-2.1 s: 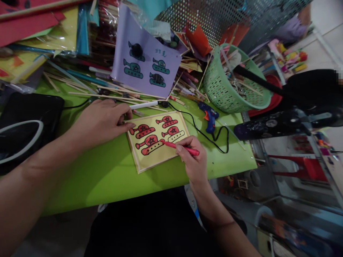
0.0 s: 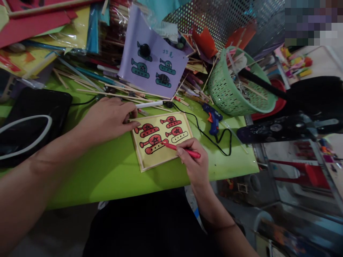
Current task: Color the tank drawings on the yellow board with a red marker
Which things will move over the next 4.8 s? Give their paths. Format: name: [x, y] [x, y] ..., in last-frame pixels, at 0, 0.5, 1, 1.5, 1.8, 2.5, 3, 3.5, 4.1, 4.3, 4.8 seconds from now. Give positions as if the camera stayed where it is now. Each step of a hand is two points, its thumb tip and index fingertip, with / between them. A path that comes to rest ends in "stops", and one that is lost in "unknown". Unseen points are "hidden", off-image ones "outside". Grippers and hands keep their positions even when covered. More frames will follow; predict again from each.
red marker: [182, 150] [181, 150] [180, 152] [178, 152] [177, 153] [176, 154] stops
right hand: [176, 148]/[177, 149] [174, 149]/[176, 150] [174, 150]/[175, 150] [172, 151]/[173, 152] [171, 151]/[172, 152] [169, 153]/[170, 153] stops

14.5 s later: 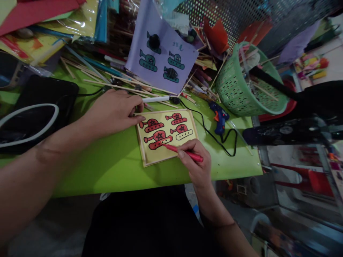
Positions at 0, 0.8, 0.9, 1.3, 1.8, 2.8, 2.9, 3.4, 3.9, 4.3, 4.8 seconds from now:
red marker: [184, 153] [184, 153] [186, 152] [189, 151] [190, 149] stops
right hand: [177, 150]/[178, 152] [178, 150]/[179, 153] [180, 149]/[180, 152] [184, 147]/[184, 151] [185, 145]/[185, 148] stops

